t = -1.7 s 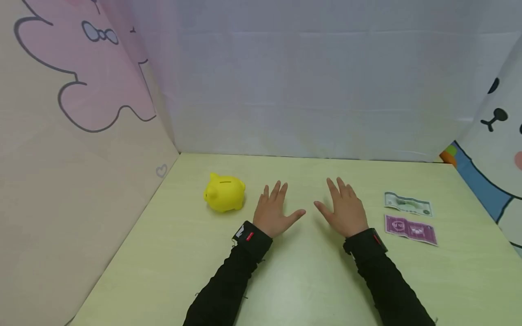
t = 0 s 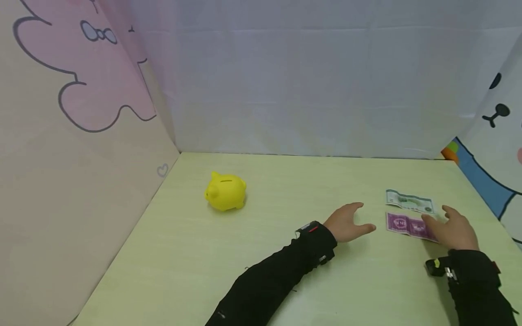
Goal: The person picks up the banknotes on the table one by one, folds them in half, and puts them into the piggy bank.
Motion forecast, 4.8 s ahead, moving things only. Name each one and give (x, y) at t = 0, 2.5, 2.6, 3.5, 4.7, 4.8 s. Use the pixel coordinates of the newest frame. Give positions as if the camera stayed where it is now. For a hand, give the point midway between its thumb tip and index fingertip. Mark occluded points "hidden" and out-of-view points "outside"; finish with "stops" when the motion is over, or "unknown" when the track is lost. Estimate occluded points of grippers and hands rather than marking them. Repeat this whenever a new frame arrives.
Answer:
purple banknote: (410, 226) hidden hidden hidden (381, 216) (379, 213)

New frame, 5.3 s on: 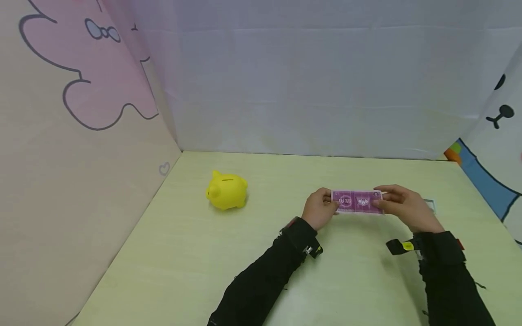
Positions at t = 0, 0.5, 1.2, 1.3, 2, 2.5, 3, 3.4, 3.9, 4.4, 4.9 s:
purple banknote: (357, 202) (337, 195) (313, 187) (310, 186) (308, 185) (309, 184) (311, 185) (313, 186) (313, 188) stops
left hand: (337, 200) (316, 193) (293, 184) (291, 184) (288, 184) (291, 180) (293, 181) (295, 182) (302, 185) (306, 191) (305, 192)
right hand: (373, 195) (354, 194) (331, 185) (328, 184) (324, 184) (325, 184) (323, 185) (322, 185) (319, 185) stops

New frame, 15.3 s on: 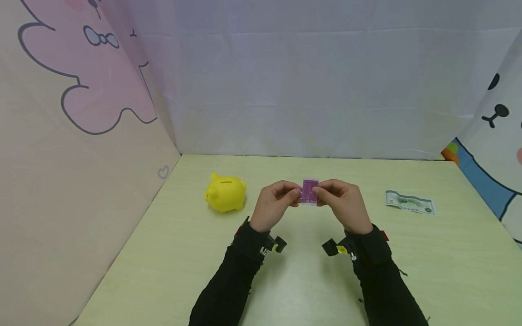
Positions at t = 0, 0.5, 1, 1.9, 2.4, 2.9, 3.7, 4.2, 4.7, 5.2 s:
left hand: (300, 191) (303, 194) (305, 194) (309, 197) (309, 198) (309, 198) (308, 198) (311, 201) stops

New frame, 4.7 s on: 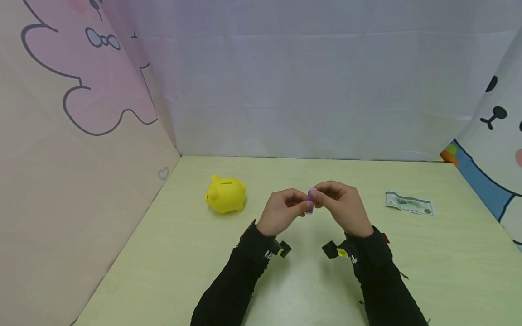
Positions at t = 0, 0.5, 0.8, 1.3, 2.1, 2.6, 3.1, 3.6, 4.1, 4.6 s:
left hand: (312, 204) (313, 204) (313, 203) (311, 201) (288, 196) (252, 187) (219, 184) (217, 188) (219, 188) (226, 191)

